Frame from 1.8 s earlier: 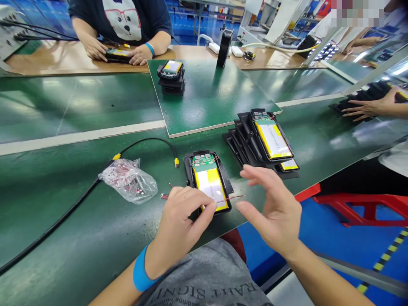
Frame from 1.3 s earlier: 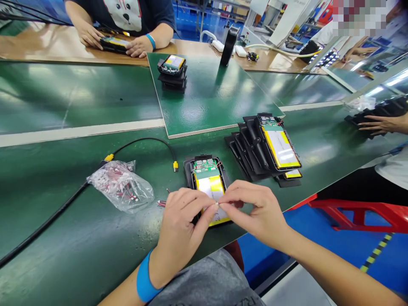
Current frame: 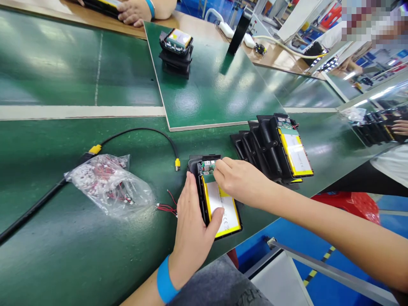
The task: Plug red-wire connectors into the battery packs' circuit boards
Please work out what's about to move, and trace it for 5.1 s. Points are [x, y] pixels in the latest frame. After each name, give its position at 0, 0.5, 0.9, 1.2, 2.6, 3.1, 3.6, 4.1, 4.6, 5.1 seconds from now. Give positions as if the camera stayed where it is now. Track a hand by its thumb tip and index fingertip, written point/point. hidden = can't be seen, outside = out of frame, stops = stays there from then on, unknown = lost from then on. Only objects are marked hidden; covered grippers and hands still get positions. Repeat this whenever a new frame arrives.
black-cased battery pack with green circuit board: [219, 198] [219, 198] [219, 198] [218, 197] [301, 159] [295, 163] [315, 173] stops
red-wire connector with white plug: [215, 171] [216, 171] [215, 169] [223, 166] hidden hidden hidden hidden hidden hidden
red-wire connector with white plug: hidden hidden hidden hidden hidden hidden hidden [172, 202] [218, 217] [230, 225]
left hand: [217, 207]/[195, 176] [218, 207]/[194, 176] [217, 207]/[191, 175] [218, 206]/[188, 176] [188, 221]/[180, 197] [179, 213]/[176, 197] [170, 193]/[168, 195] [164, 205]/[165, 208] [220, 222]/[219, 218] [229, 230]/[224, 230]
right hand: [221, 173]/[223, 180] [224, 178]/[221, 182] [222, 179]/[220, 183] [235, 178]/[233, 166] [324, 160]/[313, 151] [299, 159]/[298, 153] [342, 203]/[355, 193] [181, 200]/[181, 204] [227, 216]/[214, 213] [231, 222]/[232, 234]

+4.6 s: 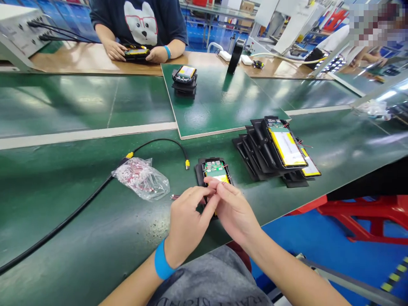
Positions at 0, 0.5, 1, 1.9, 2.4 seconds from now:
red-wire connector with white plug: [214, 191] [229, 198] [224, 186] [215, 164] [213, 165]
left hand: [216, 197]/[216, 195] [226, 205]/[222, 207] [225, 196]/[218, 203] [221, 204]/[212, 185] [222, 205]/[213, 186]
right hand: [217, 185]/[210, 187] [226, 198]/[227, 207] [226, 192]/[225, 197] [219, 166]/[218, 172] [221, 169]/[220, 175]

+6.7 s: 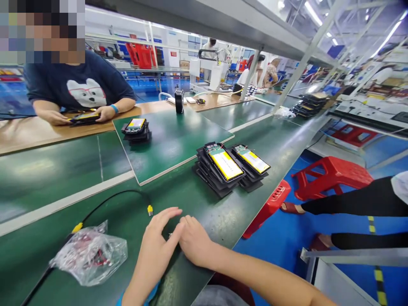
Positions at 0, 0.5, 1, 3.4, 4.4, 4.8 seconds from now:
black-cased battery pack with green circuit board: [224, 162] [225, 160] [224, 161] [193, 227] stops
stack of black battery packs: [212, 174] [216, 174] [215, 174] [192, 241] stops
red-wire connector with white plug: hidden hidden hidden [212, 186] [212, 186] [222, 177]
left hand: [182, 223]/[181, 213] [206, 177]/[201, 174] unknown
right hand: [180, 235]/[178, 233] [248, 185]/[245, 188] [239, 179]/[235, 184] [216, 189]/[217, 192] [213, 186]/[213, 189] [216, 175]/[216, 177]

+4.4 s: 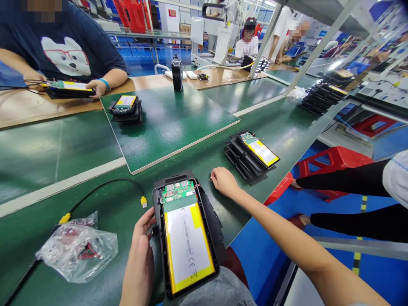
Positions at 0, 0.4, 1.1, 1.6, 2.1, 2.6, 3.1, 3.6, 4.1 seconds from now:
red-wire connector with white plug: [212, 177] [223, 168] [206, 207] [193, 254] [186, 245] [182, 197] [181, 194] [175, 197] [178, 198]
left hand: [143, 228]/[154, 208] [144, 231]/[153, 209] [187, 246]/[188, 229] [184, 255]/[192, 260] [182, 249]/[183, 255] [178, 237]/[144, 207] [181, 235]/[142, 203] stops
right hand: [213, 177]/[213, 180] [216, 167]/[216, 168] [205, 215]/[210, 214] [186, 272]/[193, 260] [192, 246]/[180, 258] [186, 195]/[188, 204] [181, 194]/[188, 201] [180, 196]/[186, 205] [186, 198]/[187, 207]

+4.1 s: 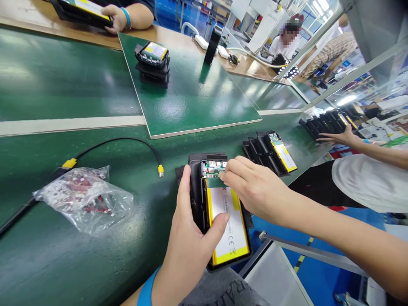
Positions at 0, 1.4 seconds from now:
black-cased battery pack with green circuit board: [226, 214] [277, 224]
red-wire connector with white plug: [221, 174] [293, 172]
left hand: [221, 211]/[187, 169] [297, 222]/[239, 169]
right hand: [235, 176]/[226, 186] [312, 228]/[282, 196]

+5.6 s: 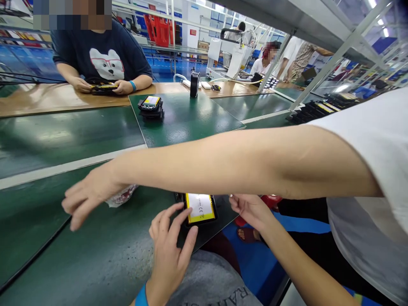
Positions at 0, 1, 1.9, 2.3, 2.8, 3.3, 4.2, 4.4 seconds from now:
black-cased battery pack with green circuit board: [200, 204] [196, 196] [197, 195] [197, 195] [197, 195] [198, 195] [201, 192] [207, 190]
red-wire connector with white plug: [231, 196] [208, 187] [194, 172] [193, 172] [193, 171] [196, 171] [204, 165] [211, 162]
left hand: [191, 224]/[192, 209] [195, 206]/[186, 190] [193, 203]/[177, 181] unknown
right hand: [219, 191]/[224, 204] [211, 187]/[209, 191] [195, 169]/[196, 175] [194, 170]/[196, 176] [195, 170]/[194, 176] [200, 173]/[197, 177] [207, 187]/[204, 179] [213, 188]/[210, 176]

